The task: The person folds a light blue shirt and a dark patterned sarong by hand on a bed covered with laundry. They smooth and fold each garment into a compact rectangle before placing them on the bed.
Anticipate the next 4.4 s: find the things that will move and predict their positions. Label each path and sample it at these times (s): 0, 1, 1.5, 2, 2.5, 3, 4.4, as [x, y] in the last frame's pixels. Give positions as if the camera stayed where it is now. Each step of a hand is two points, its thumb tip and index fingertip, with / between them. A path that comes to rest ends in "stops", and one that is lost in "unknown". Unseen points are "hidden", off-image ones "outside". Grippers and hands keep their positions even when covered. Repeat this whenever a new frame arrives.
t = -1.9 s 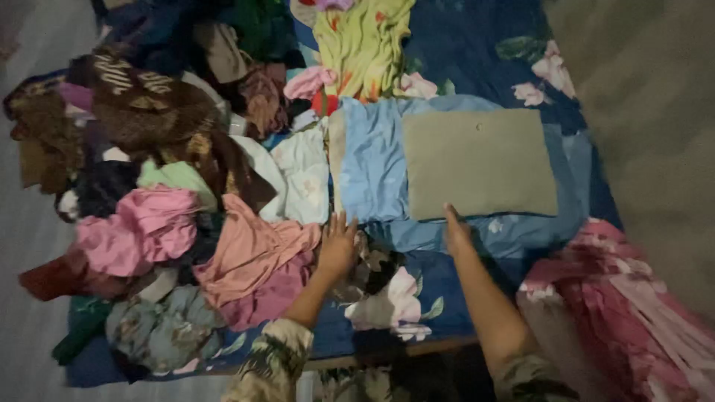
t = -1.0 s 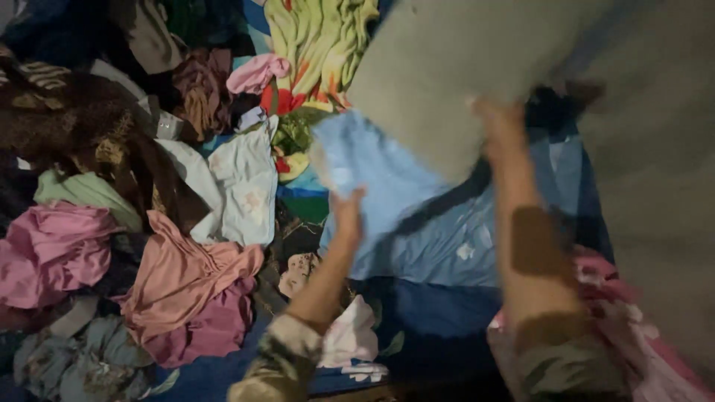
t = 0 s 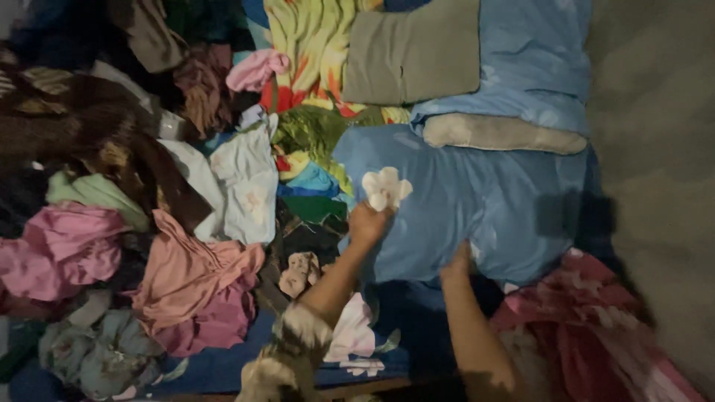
blue pillow with white flower: [458, 203] [479, 91] stops
light blue shirt with rainbow print: [235, 188] [235, 188] [235, 188] [235, 188] [230, 198] [155, 347] outside
left hand: [393, 206]/[382, 207] [390, 242]/[383, 222] [260, 263]/[259, 252] [262, 258]/[262, 255] [260, 271]/[259, 258] outside outside
right hand: [463, 232]/[457, 234] [412, 148]/[449, 128] [288, 294]/[304, 261] [291, 329]/[301, 302] [283, 338]/[292, 311] [243, 371]/[230, 337] outside

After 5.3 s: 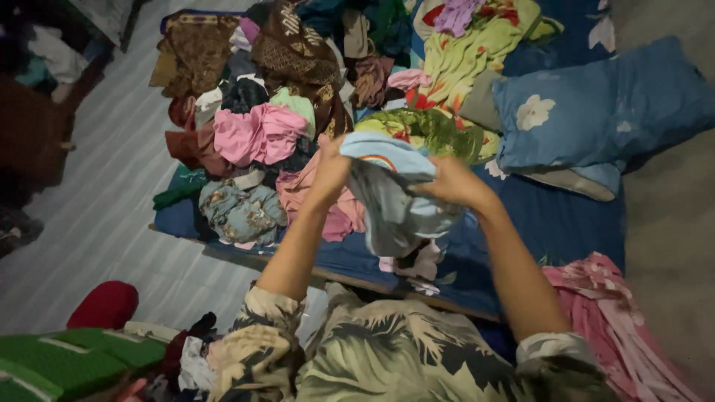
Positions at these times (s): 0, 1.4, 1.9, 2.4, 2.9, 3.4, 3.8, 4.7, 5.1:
light blue shirt with rainbow print: [393, 190] [394, 190] [415, 189] [402, 194] [436, 188] [439, 198] [416, 200] [428, 186] [412, 186]
left hand: [365, 155]/[374, 144] [393, 192]/[385, 160] [391, 171]/[405, 160] [373, 167]/[363, 137] [409, 212]/[403, 199] [408, 198]/[405, 196] [405, 162]/[406, 162] [377, 148]/[373, 163] [416, 141]/[413, 155]
right hand: [424, 182]/[416, 164] [406, 172]/[401, 163] [438, 188]/[434, 152] [420, 166]/[413, 159] [467, 171]/[452, 168] [475, 157]/[461, 153] [437, 178]/[443, 164] [483, 148]/[483, 135] [399, 208]/[399, 202]

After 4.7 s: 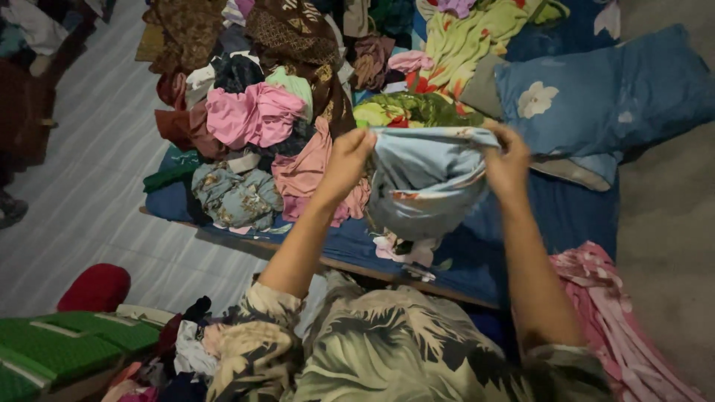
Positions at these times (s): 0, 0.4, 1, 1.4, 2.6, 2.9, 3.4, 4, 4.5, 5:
light blue shirt with rainbow print: [427, 176] [412, 176] [402, 183] [409, 194] [416, 194] [404, 189] [427, 175] [440, 186] [408, 190] [383, 171]
left hand: [376, 136]/[372, 152] [418, 131]/[414, 145] [353, 141]/[351, 131] [400, 156]/[397, 144] [417, 160]/[404, 165] [403, 147]/[394, 143] [427, 197]/[425, 189] [428, 187]/[432, 175] [406, 172]/[410, 161] [367, 138]/[337, 87]
right hand: [485, 139]/[486, 125] [396, 198]/[397, 191] [440, 154]/[429, 148] [445, 157]/[439, 141] [440, 165]/[445, 133] [426, 168]/[430, 177] [445, 145]/[433, 166] [466, 150]/[454, 155] [420, 162]/[418, 163] [419, 158]/[423, 156]

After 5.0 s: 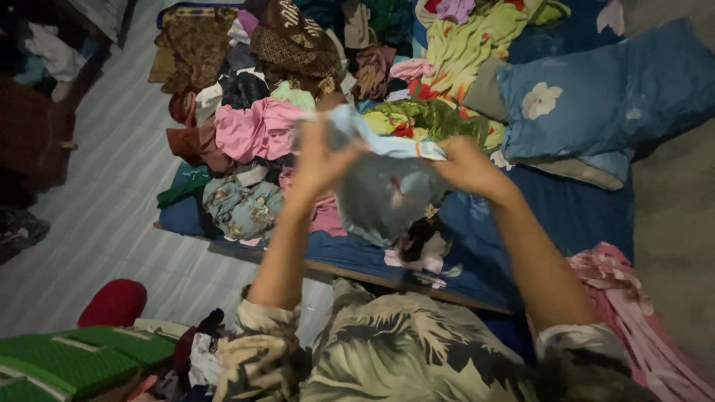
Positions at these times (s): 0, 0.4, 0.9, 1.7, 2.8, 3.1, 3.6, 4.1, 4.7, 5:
light blue shirt with rainbow print: [387, 179] [388, 174] [396, 182] [389, 185] [386, 178] [399, 148] [386, 145] [417, 177] [418, 144] [408, 142]
left hand: [369, 146]/[337, 99] [354, 141]/[358, 135] [386, 143]/[392, 132] [349, 147]/[352, 136] [248, 124]/[252, 111] [252, 65]/[260, 47] [254, 50]/[232, 10] [351, 146]/[363, 142] [289, 92]/[307, 94] [284, 87]/[295, 88]
right hand: [422, 164]/[426, 162] [444, 175]/[437, 165] [442, 137]/[453, 128] [417, 182]/[406, 176] [504, 100]/[502, 95] [488, 100]/[491, 92] [496, 91]/[484, 85] [479, 117]/[466, 119] [565, 73]/[537, 84] [547, 81]/[518, 86]

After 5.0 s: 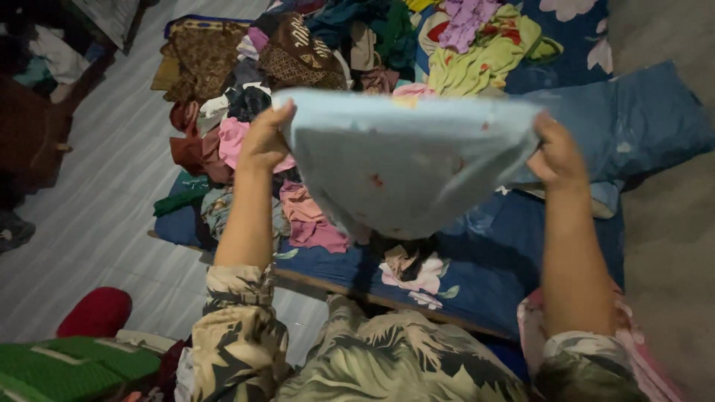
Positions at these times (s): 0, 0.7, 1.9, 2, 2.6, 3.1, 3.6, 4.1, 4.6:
light blue shirt with rainbow print: [408, 159] [391, 193] [399, 154] [393, 184] [388, 223] [388, 203] [389, 215] [396, 210] [392, 218]
left hand: [291, 100]/[301, 102] [287, 154]/[291, 154] [315, 166]/[312, 171] [323, 207]/[319, 213] [330, 273]/[325, 279] [338, 185]/[332, 176] [314, 202]/[314, 206] [395, 219]/[393, 214] [383, 211]/[380, 209]
right hand: [540, 108]/[512, 112] [527, 135]/[521, 142] [489, 177]/[496, 186] [474, 214]/[478, 222] [461, 300]/[463, 300] [420, 262]/[426, 254] [405, 260]/[412, 242] [426, 230]/[430, 220] [455, 213]/[457, 219]

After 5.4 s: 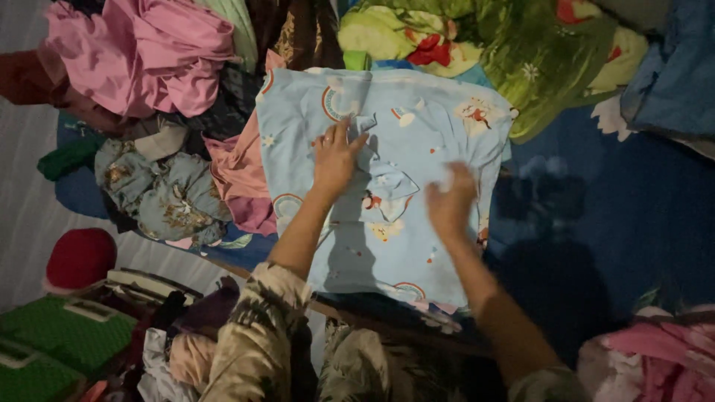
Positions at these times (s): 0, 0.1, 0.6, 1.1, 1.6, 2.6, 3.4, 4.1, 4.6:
light blue shirt with rainbow print: [382, 184] [381, 184] [374, 181] [377, 181] [380, 183] [385, 182] [377, 187] [388, 179] [416, 192]
left hand: [352, 153]/[360, 138] [349, 148]/[357, 137] [325, 121]/[322, 116] [318, 118]/[316, 112] [428, 187]/[435, 172] [424, 136]/[431, 126] [295, 118]/[293, 102] [277, 105]/[270, 105] [432, 144]/[433, 118]
right hand: [431, 186]/[444, 166] [408, 196]/[411, 171] [365, 180]/[367, 176] [367, 218]/[376, 210] [480, 174]/[482, 175] [423, 181]/[432, 174] [334, 246]/[334, 220] [309, 247]/[316, 236] [416, 277]/[420, 270]

